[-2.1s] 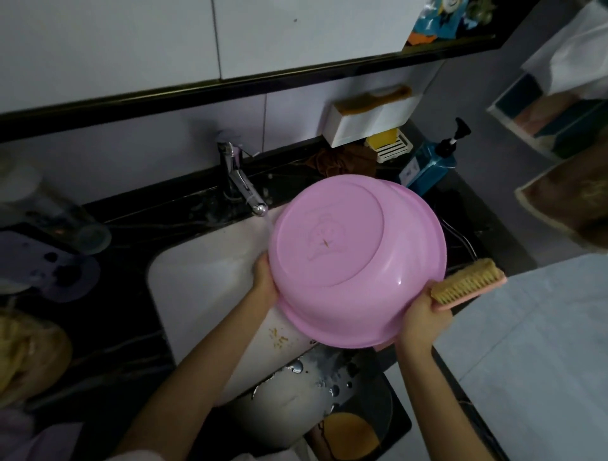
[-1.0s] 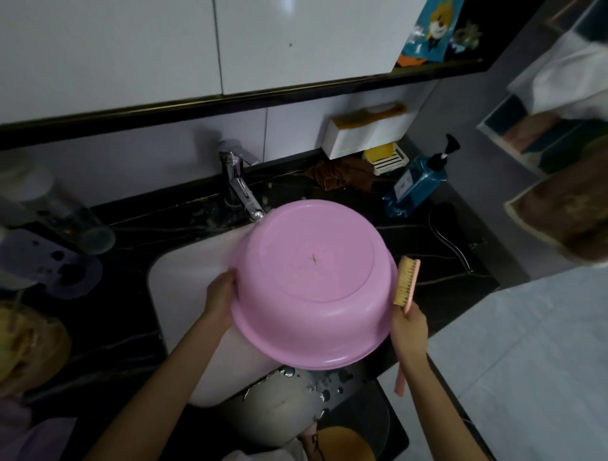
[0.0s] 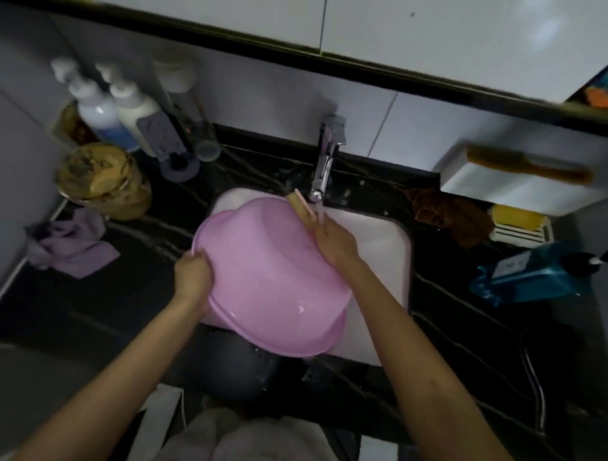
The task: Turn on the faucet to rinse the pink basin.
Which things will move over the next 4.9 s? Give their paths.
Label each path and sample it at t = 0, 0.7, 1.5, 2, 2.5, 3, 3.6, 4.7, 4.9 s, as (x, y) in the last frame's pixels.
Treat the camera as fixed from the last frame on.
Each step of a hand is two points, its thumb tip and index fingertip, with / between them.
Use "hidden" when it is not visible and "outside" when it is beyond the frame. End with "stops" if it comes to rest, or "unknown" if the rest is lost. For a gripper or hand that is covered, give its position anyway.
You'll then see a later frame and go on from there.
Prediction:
pink plastic basin: (274, 274) (274, 278) (271, 278) (285, 268) (279, 279) (278, 274) (283, 282) (354, 285) (381, 300)
pink-handled scrub brush: (308, 217) (296, 212) (314, 260) (358, 248) (322, 229) (310, 218) (341, 243) (480, 310) (516, 344)
left hand: (202, 252)/(206, 247) (198, 254)/(200, 249) (193, 252)/(196, 249) (214, 245)/(214, 238) (200, 261)/(199, 250) (205, 253)/(206, 240) (205, 260)/(215, 256) (279, 240)/(286, 251) (322, 246)/(329, 253)
right hand: (311, 216)/(312, 210) (298, 215)/(296, 197) (320, 261)/(304, 247) (361, 269)/(362, 232) (326, 230)/(321, 223) (310, 221)/(309, 210) (338, 253)/(345, 239) (456, 324)/(452, 308) (489, 348)/(485, 331)

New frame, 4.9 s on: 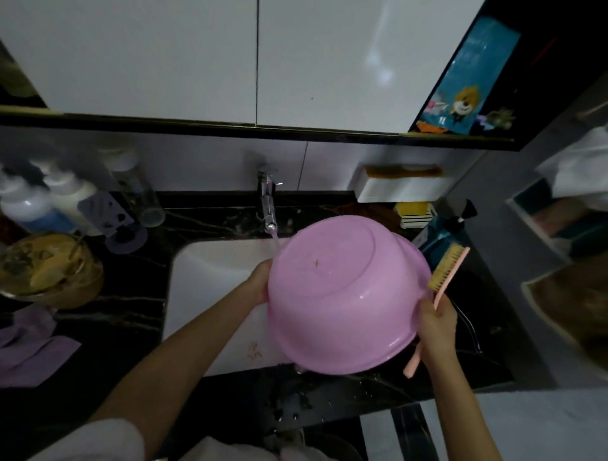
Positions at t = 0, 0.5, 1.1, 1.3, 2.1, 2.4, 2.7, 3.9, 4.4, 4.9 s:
pink plastic basin: (346, 293) (362, 271) (374, 297) (354, 318) (284, 304) (291, 300) (325, 283) (301, 290) (340, 287) (349, 281)
pink-handled scrub brush: (440, 288) (439, 258) (387, 244) (373, 292) (347, 250) (371, 249) (414, 240) (395, 269) (431, 266) (444, 244)
left hand: (286, 267)/(294, 271) (280, 266)/(286, 271) (263, 215)/(289, 270) (274, 245)/(295, 285) (222, 338)/(224, 313) (222, 319)/(215, 298) (249, 285)/(243, 280) (229, 262)/(224, 249) (275, 194)/(277, 167) (267, 237)/(266, 201)
right hand: (426, 297)/(420, 287) (426, 270)/(421, 252) (391, 258)/(361, 227) (385, 302)/(357, 285) (344, 264)/(348, 256) (358, 267)/(360, 254) (395, 258)/(390, 244) (367, 284)/(369, 273) (400, 280)/(402, 269) (412, 264)/(413, 256)

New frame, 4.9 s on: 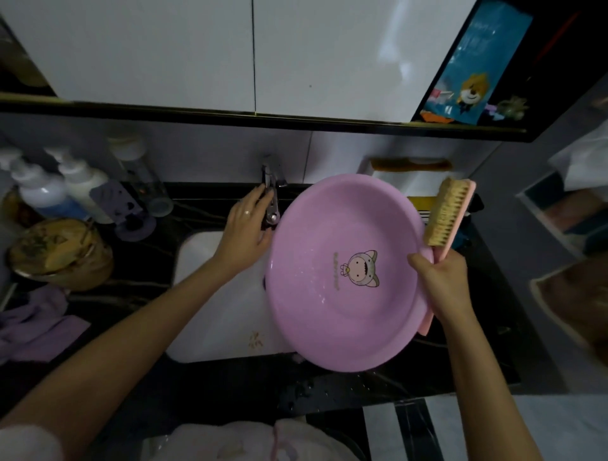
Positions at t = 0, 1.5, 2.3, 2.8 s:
pink plastic basin: (347, 272) (347, 282) (344, 268) (287, 276)
pink-handled scrub brush: (444, 236) (332, 222) (392, 218) (387, 263)
left hand: (268, 228)/(267, 192) (246, 275)/(252, 263) (240, 274)/(241, 255) (212, 287)/(215, 283)
right hand: (411, 255)/(412, 247) (350, 234)/(350, 233) (382, 238)/(381, 244) (380, 259)/(384, 259)

